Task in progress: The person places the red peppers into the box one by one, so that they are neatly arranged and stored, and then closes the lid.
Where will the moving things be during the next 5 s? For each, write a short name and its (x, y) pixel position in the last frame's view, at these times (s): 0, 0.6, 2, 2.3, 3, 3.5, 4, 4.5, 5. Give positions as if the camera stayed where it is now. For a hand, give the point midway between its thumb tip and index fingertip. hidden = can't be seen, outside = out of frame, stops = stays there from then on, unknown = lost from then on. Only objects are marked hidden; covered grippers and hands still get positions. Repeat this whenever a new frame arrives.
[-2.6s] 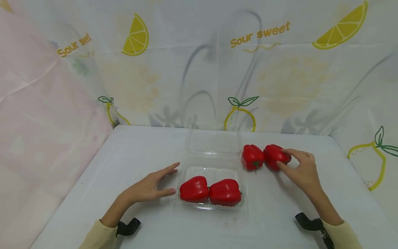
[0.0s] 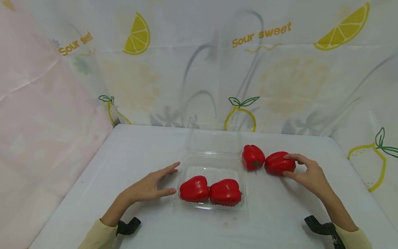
red bell pepper: (280, 163) (280, 164) (280, 157) (277, 156) (258, 153) (247, 152) (234, 154) (222, 156) (212, 157)
right hand: (282, 165) (282, 166) (284, 160) (279, 159) (262, 157) (249, 155) (237, 157) (223, 159) (212, 160)

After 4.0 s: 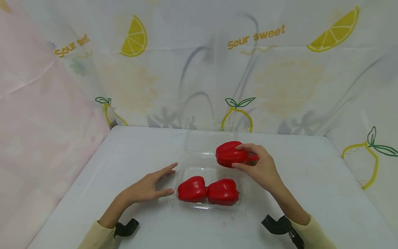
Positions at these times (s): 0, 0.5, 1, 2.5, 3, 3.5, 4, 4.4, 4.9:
red bell pepper: (231, 154) (219, 156) (209, 157) (197, 163) (197, 165) stops
right hand: (234, 157) (221, 159) (210, 160) (195, 166) (195, 168) (194, 168) (195, 168) (199, 165) (214, 162)

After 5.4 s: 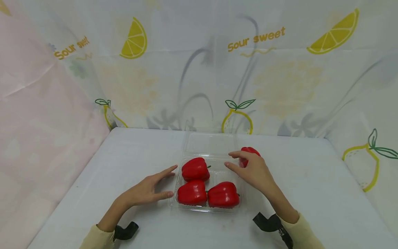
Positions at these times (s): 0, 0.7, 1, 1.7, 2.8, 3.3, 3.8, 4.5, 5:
red bell pepper: (250, 153) (250, 153) (249, 159) (250, 158) (250, 159) (250, 160) (251, 161) (253, 162) (256, 163)
right hand: (225, 161) (240, 157) (243, 157) (244, 158) (248, 158) (250, 158) (253, 158) (257, 157) (261, 157)

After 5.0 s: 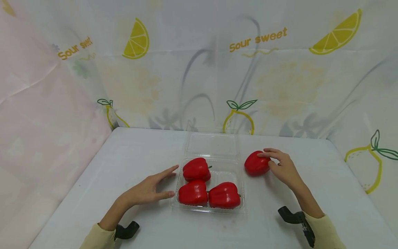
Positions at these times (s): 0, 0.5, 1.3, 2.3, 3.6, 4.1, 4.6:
red bell pepper: (257, 163) (258, 163) (259, 163) (260, 160) (237, 159) (229, 163) (226, 166)
right hand: (263, 158) (261, 159) (258, 165) (260, 162) (238, 162) (229, 166) (225, 170)

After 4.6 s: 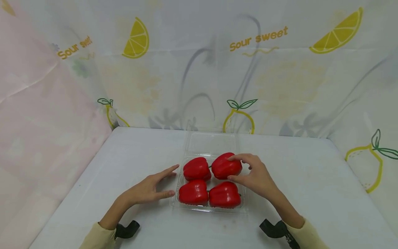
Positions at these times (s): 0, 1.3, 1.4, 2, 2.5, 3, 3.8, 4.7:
left hand: (173, 180) (174, 180) (174, 180) (174, 180) (173, 175) (178, 156) (181, 150) (179, 151)
right hand: (226, 170) (225, 172) (225, 172) (225, 172) (231, 165) (239, 155) stops

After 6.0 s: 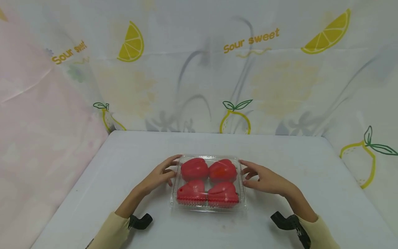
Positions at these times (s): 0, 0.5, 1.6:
left hand: (175, 165) (174, 178) (173, 186)
right hand: (237, 172) (240, 183) (239, 189)

